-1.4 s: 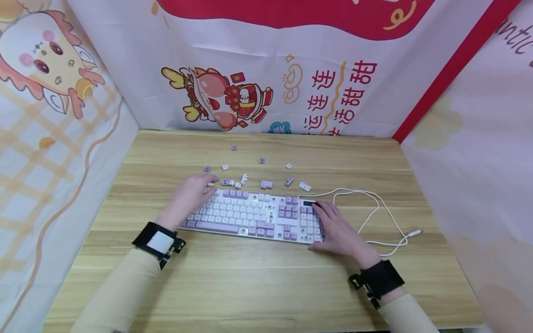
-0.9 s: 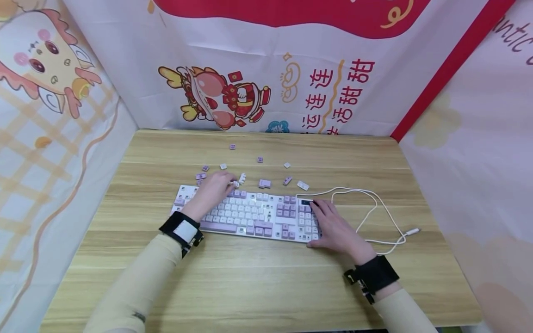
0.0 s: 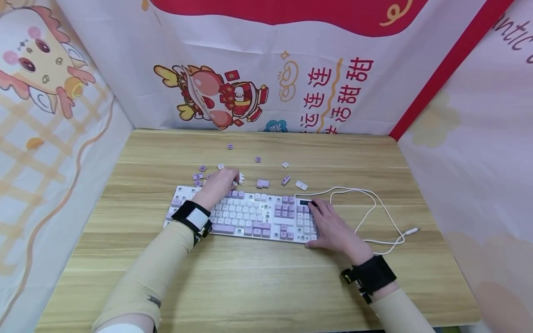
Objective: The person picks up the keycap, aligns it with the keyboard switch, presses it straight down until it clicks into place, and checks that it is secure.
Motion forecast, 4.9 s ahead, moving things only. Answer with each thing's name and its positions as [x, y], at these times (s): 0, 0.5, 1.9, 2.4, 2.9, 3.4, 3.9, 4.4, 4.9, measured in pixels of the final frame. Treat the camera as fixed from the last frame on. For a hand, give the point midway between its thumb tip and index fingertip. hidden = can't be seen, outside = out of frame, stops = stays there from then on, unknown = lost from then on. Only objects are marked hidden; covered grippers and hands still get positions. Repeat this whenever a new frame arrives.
small white keycap: [235, 183] [234, 181] [236, 181] [237, 183] [245, 187] [266, 193] [269, 195] hidden hidden
left hand: [234, 184] [235, 185] [235, 182] [235, 184] [243, 188] [263, 193] [268, 197] stops

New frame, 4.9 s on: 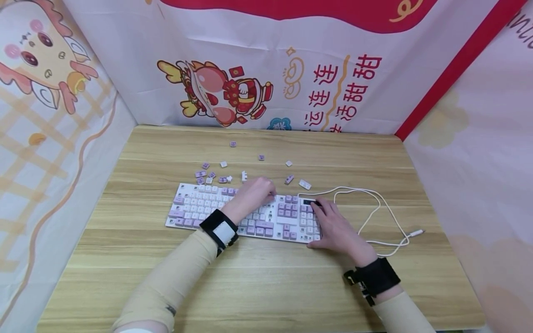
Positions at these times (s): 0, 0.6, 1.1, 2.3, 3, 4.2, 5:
left hand: [271, 198] [272, 199] [271, 200] [271, 198] [246, 178] [230, 177] [234, 176]

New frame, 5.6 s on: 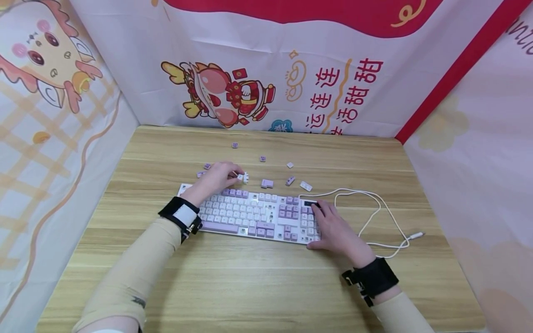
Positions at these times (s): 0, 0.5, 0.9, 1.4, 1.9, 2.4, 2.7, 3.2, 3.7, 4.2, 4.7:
small white keycap: [241, 177] [248, 186] [251, 187] [255, 192] stops
left hand: [239, 178] [246, 186] [249, 188] [252, 192] [253, 193] stops

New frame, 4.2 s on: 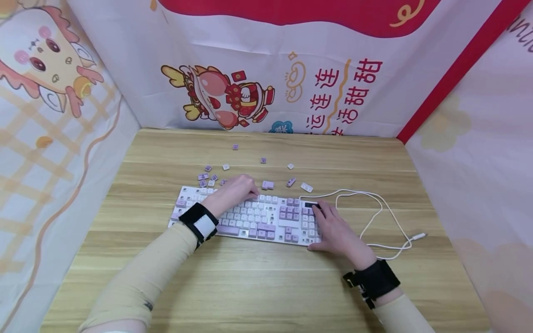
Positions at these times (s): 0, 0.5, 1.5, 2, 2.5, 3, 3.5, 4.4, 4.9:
left hand: [256, 198] [254, 199] [254, 198] [254, 197] [251, 191] [243, 176] [242, 176] [248, 177] [247, 182]

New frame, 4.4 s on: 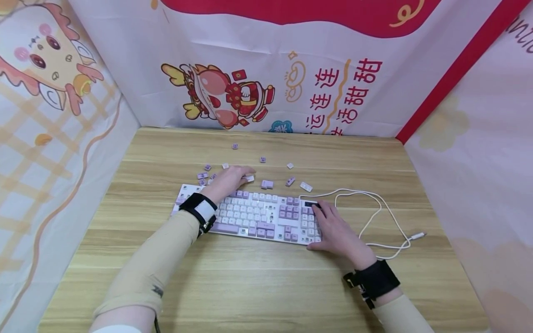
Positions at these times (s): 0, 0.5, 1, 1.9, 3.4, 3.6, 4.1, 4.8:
wide white keycap: [249, 179] [248, 181] [248, 182] [250, 179] [261, 195] [269, 203] stops
left hand: [248, 176] [246, 181] [248, 181] [249, 181] [264, 197] [266, 202] [269, 206] [269, 207]

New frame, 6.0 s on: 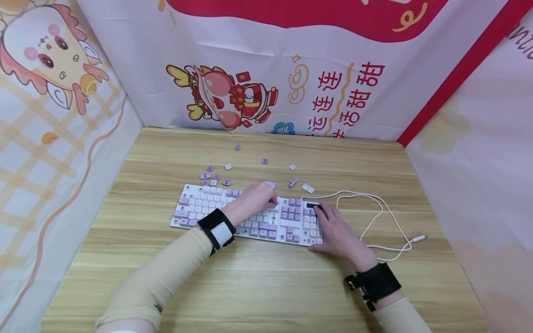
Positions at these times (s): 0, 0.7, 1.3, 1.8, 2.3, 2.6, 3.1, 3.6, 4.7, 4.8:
left hand: [273, 206] [270, 202] [269, 203] [267, 202] [268, 201] [268, 200] [261, 184] [268, 186] [264, 189] [264, 187]

